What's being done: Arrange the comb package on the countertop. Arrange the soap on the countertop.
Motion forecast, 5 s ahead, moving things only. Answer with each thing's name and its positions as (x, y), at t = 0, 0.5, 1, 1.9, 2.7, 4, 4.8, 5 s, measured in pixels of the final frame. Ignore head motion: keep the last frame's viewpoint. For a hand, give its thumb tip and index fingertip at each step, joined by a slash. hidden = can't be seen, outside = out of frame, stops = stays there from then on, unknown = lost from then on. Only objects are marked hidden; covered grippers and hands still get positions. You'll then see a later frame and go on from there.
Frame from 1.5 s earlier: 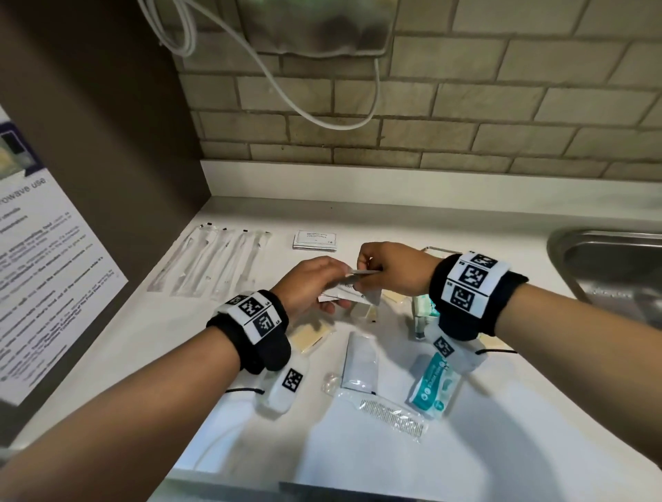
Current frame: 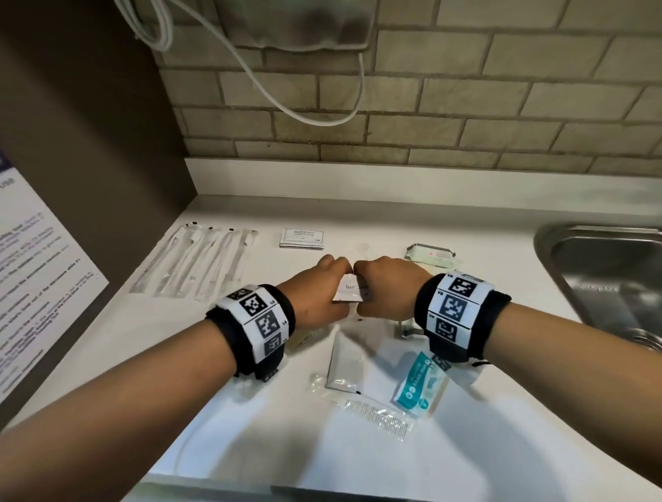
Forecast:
stack of white sachets: (349, 289) (298, 265) stops
wrapped beige soap bar: (298, 336) (298, 336) (298, 336) (298, 336) (300, 331) (334, 263) (359, 267) (365, 262)
wrapped beige soap bar: hidden hidden hidden hidden (349, 308) (366, 300) (385, 262) (391, 260)
left hand: (350, 306)/(352, 271) (293, 282)/(299, 265) (288, 273)/(290, 259) (285, 269)/(293, 253) (302, 341)/(294, 313) (329, 250)/(340, 246) (363, 249)/(369, 241) (366, 230)/(371, 234)
right hand: (360, 305)/(361, 288) (314, 283)/(310, 265) (298, 274)/(306, 263) (300, 272)/(306, 264) (343, 304)/(333, 284) (372, 292)/(367, 289) (391, 249)/(385, 248) (399, 248)/(397, 245)

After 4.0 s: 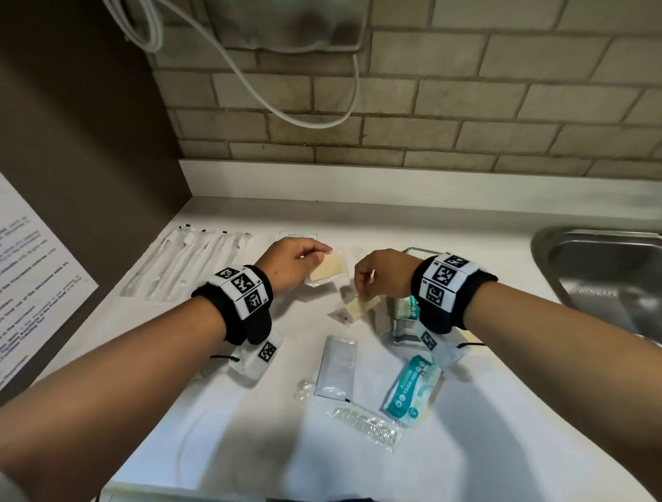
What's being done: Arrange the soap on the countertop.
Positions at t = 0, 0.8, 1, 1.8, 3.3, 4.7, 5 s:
wrapped beige soap bar: (326, 267) (352, 272) (358, 266) (381, 259) (424, 267) (377, 233) (373, 233)
wrapped beige soap bar: (359, 305) (379, 268) (385, 265) (391, 255) hidden hidden hidden
left hand: (321, 254)/(332, 251) (355, 253)/(361, 245) (358, 235)/(363, 239) (372, 255)/(383, 244) (419, 273)/(432, 252) (374, 238)/(384, 217) (369, 238)/(381, 217)
right hand: (364, 297)/(359, 295) (382, 254)/(377, 253) (391, 253)/(389, 250) (386, 242)/(388, 243) (481, 341)/(475, 332) (407, 271)/(419, 275) (414, 271)/(414, 268)

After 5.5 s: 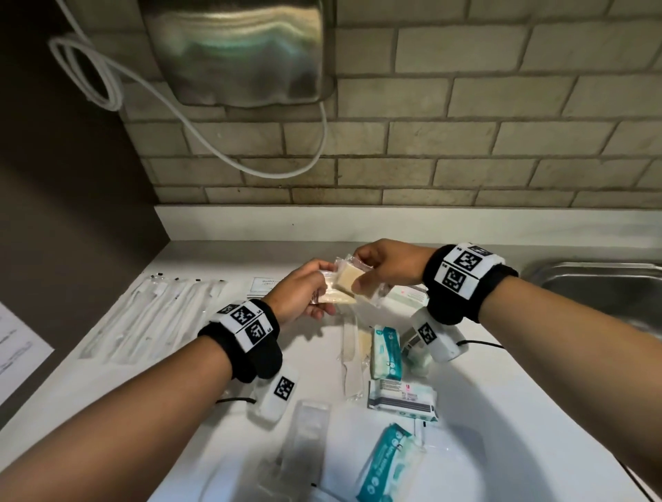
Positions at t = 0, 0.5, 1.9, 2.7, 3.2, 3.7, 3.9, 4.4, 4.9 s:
wrapped beige soap bar: (335, 293) (332, 294) (330, 279) (330, 279) (317, 276) (304, 349) (304, 354) (308, 339) (319, 284)
wrapped beige soap bar: (358, 279) (338, 291) hidden hidden hidden hidden hidden hidden hidden
left hand: (322, 286)/(339, 273) (327, 279)/(331, 276) (310, 282)/(310, 272) (309, 281)/(308, 276) (320, 282)/(306, 265) (300, 364)/(302, 345) (306, 368)/(300, 358) (310, 355)/(303, 345) (312, 285)/(318, 272)
right hand: (355, 290)/(352, 280) (334, 299)/(338, 275) (333, 299)/(343, 277) (330, 294)/(338, 271) (315, 297)/(327, 274) (315, 358)/(312, 342) (320, 370)/(314, 359) (318, 352)/(318, 342) (334, 303)/(334, 282)

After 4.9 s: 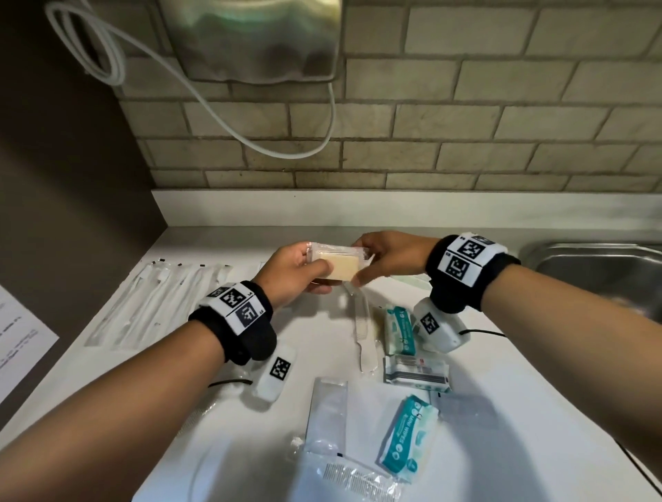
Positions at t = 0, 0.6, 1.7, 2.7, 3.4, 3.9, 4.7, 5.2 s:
wrapped beige soap bar: (336, 264) (324, 278) (326, 298) (301, 297) (293, 293) (296, 291) (292, 283) (265, 296)
wrapped beige soap bar: (379, 322) hidden (334, 273) (312, 277) (300, 272) (298, 270) (297, 267) (264, 294)
left hand: (330, 265)/(335, 252) (317, 276)/(320, 270) (319, 295)/(322, 290) (294, 287)/(300, 285) (285, 283)/(291, 281) (289, 281)/(298, 277) (284, 271)/(301, 269) (260, 291)/(265, 288)
right hand: (353, 282)/(350, 262) (374, 322)/(380, 307) (318, 269)/(316, 255) (319, 279)/(308, 265) (334, 276)/(312, 256) (310, 271)/(308, 262) (306, 271)/(305, 258) (270, 299)/(272, 279)

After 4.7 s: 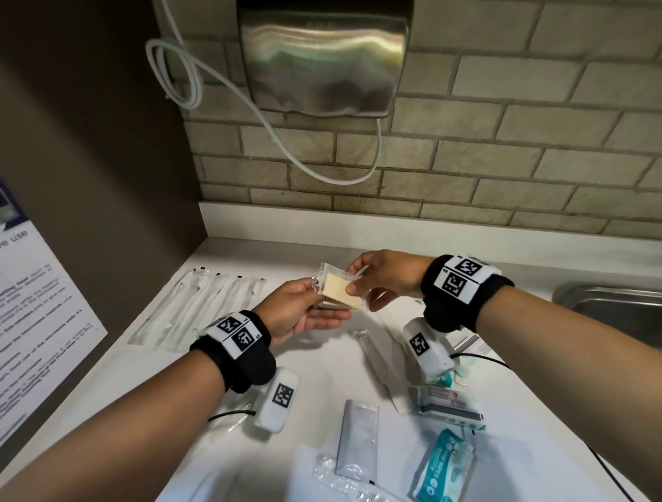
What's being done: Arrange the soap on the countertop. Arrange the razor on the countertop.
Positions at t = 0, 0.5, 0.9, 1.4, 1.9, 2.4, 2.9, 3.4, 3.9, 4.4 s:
wrapped beige soap bar: (333, 302) (307, 313) (284, 347) (290, 353) (293, 345) stops
wrapped beige soap bar: (342, 288) (310, 310) hidden hidden hidden hidden hidden hidden hidden hidden
comb in clear wrapper: hidden (208, 421) (208, 421) (208, 421) (208, 421) (208, 421) (208, 421) (208, 421) (235, 420) (253, 427)
white shampoo sachet: (358, 441) (358, 441) (358, 441) (358, 441) (358, 441) (358, 441) (358, 441) (358, 441) (345, 419) (332, 398)
left hand: (326, 290)/(342, 290) (301, 307)/(305, 305) (276, 358)/(283, 341) (279, 362)/(283, 349) (286, 351)/(282, 329) (288, 344)/(280, 323) (286, 345)/(273, 350) (286, 341)/(274, 319) (253, 430)/(246, 400) (296, 389)/(285, 383)
right hand: (347, 293)/(346, 279) (311, 316)/(312, 297) (291, 355)/(295, 342) (299, 362)/(304, 353) (299, 353)/(305, 348) (303, 346)/(308, 350) (304, 345)/(310, 353) (300, 346)/(310, 335) (347, 446)/(365, 424) (333, 419)/(344, 418)

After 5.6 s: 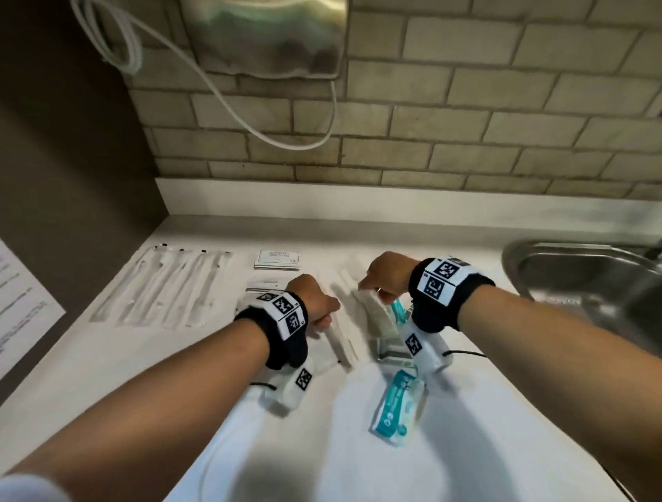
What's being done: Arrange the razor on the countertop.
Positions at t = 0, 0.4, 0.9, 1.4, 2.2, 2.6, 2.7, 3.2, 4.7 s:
comb in clear wrapper: (339, 336) (345, 314) (333, 294) (337, 289) (337, 289) (337, 289) (337, 289) hidden hidden
comb in clear wrapper: (369, 305) (388, 305) (367, 294) (368, 293) (368, 293) (368, 293) (368, 293) hidden hidden
white shampoo sachet: hidden (322, 352) (322, 352) (322, 352) (342, 351) (353, 351) (353, 341) (288, 289) (246, 223)
small white sachet: hidden hidden (451, 383) hidden hidden (438, 371) (426, 340) (283, 267) (268, 271)
left hand: (336, 307)/(331, 316) (353, 300)/(343, 301) (340, 281)/(325, 280) (343, 313)/(329, 307) (354, 392)/(344, 388) (338, 333)/(337, 347) (331, 324)/(343, 338) (258, 290)/(263, 261) (223, 223)/(232, 207)
right hand: (362, 285)/(365, 288) (377, 286)/(388, 301) (360, 284)/(374, 286) (396, 311)/(406, 315) (455, 377)/(463, 381) (456, 387)/(460, 383) (443, 363)/(441, 347) (343, 299)/(334, 261) (274, 268)/(272, 261)

